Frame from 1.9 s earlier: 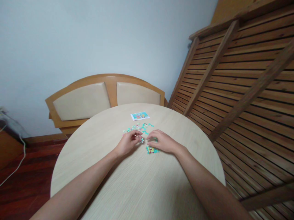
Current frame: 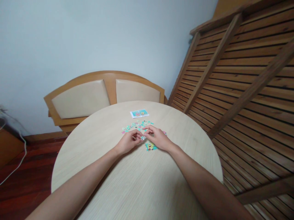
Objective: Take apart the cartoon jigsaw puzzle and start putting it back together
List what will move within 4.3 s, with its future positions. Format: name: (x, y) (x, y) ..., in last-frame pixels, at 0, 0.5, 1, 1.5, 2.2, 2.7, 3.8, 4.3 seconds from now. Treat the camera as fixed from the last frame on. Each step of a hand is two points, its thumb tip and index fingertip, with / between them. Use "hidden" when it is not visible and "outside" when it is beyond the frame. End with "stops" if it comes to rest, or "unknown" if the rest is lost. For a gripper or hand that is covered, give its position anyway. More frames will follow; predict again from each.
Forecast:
pale blue patterned puzzle piece: (143, 138) (143, 145) stops
left hand: (144, 140)/(143, 137) (143, 148)/(142, 144) (143, 149)/(142, 144) (141, 142)/(141, 140) (138, 139)/(138, 138) (137, 139)/(138, 140) (144, 146)/(145, 145) (142, 144)/(144, 145)
right hand: (145, 135)/(142, 130) (148, 149)/(145, 146) (149, 149)/(147, 146) (152, 143)/(150, 141) (159, 136)/(156, 136) (159, 136)/(156, 136) (150, 139)/(148, 137) (148, 138)/(142, 136)

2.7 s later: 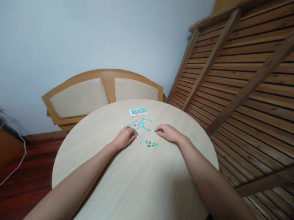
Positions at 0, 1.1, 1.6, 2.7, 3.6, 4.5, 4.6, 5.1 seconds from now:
turquoise puzzle piece with white edge: hidden hidden hidden (149, 131) hidden (144, 151) stops
left hand: (136, 136)/(137, 136) (142, 143)/(144, 141) (141, 141)/(143, 141) (142, 140)/(144, 139) (135, 133)/(137, 126) stops
right hand: (157, 133)/(155, 132) (149, 135)/(146, 133) (146, 134)/(141, 132) (150, 132)/(150, 134) (147, 152)/(146, 153) (148, 143)/(149, 143) stops

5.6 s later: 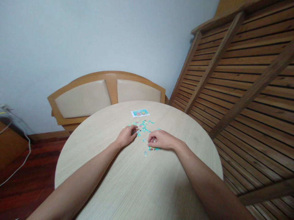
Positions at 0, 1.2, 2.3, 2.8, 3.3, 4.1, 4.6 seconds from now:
light blue cartoon puzzle piece: (137, 131) (146, 138) (146, 145) (146, 147) stops
left hand: (136, 133)/(138, 129) (145, 138)/(143, 129) (146, 153)/(147, 135) (146, 154)/(147, 135) (146, 154)/(147, 136) (145, 150)/(146, 135) (145, 143)/(147, 143)
right hand: (149, 145)/(149, 144) (148, 142)/(145, 139) (150, 148)/(147, 145) (148, 150)/(145, 147) (147, 149)/(145, 149) (148, 147)/(146, 147) (146, 151)/(146, 146)

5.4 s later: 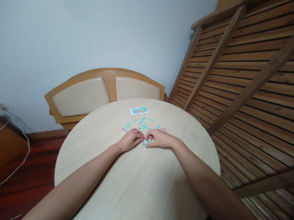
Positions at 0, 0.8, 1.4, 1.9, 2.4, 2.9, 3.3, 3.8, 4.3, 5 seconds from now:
puzzle piece with dark patch: (140, 128) (140, 128) (140, 128) (137, 132) (138, 133) (139, 131) (148, 135) (153, 144) (151, 145) (150, 148)
left hand: (145, 140)/(146, 141) (140, 134)/(141, 132) (136, 130)/(137, 129) (138, 132)/(138, 132) (135, 132)/(139, 130) (138, 131)/(140, 129) (148, 136)/(147, 131) (148, 144)/(152, 144) (147, 144)/(152, 146) (144, 147)/(150, 141)
right hand: (146, 147)/(147, 141) (149, 140)/(150, 138) (161, 131)/(158, 128) (158, 141)/(157, 137) (155, 144)/(153, 138) (154, 143)/(153, 139) (148, 137)/(147, 136) (155, 145)/(155, 144) (153, 146)/(153, 145) (153, 150)/(152, 147)

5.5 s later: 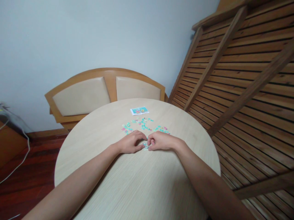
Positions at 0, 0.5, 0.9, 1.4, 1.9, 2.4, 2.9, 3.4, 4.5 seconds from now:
turquoise patterned puzzle piece: (150, 129) (150, 129) (150, 129) (150, 129) (150, 129) (151, 132) (150, 134) (150, 134) (145, 135)
left hand: (145, 147)/(149, 142) (148, 147)/(150, 138) (147, 148)/(148, 137) (148, 148)/(149, 138) (147, 146)/(150, 142) (146, 145)/(149, 138) (144, 142)/(147, 138) (142, 137)/(143, 137) (145, 134)/(144, 133)
right hand: (150, 150)/(149, 147) (153, 142)/(153, 141) (157, 141)/(154, 139) (155, 140)/(153, 139) (151, 131)/(150, 130) (153, 133)/(153, 132) (152, 134)/(152, 134) (151, 135)/(150, 135) (145, 133)/(144, 132)

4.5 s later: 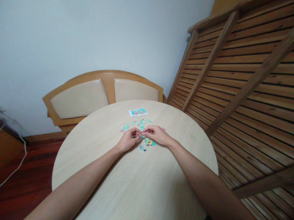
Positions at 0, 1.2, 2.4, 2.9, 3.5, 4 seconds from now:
turquoise patterned puzzle piece: (143, 136) (141, 142) stops
left hand: (143, 135)/(142, 134) (141, 140)/(141, 142) (141, 140)/(141, 142) (141, 139)/(141, 142) (142, 140)/(142, 142) (138, 137)/(139, 137)
right hand: (143, 134)/(142, 133) (142, 151)/(143, 144) (142, 150)/(142, 143) (143, 150)/(143, 144) (142, 150)/(144, 144) (142, 145)/(143, 143)

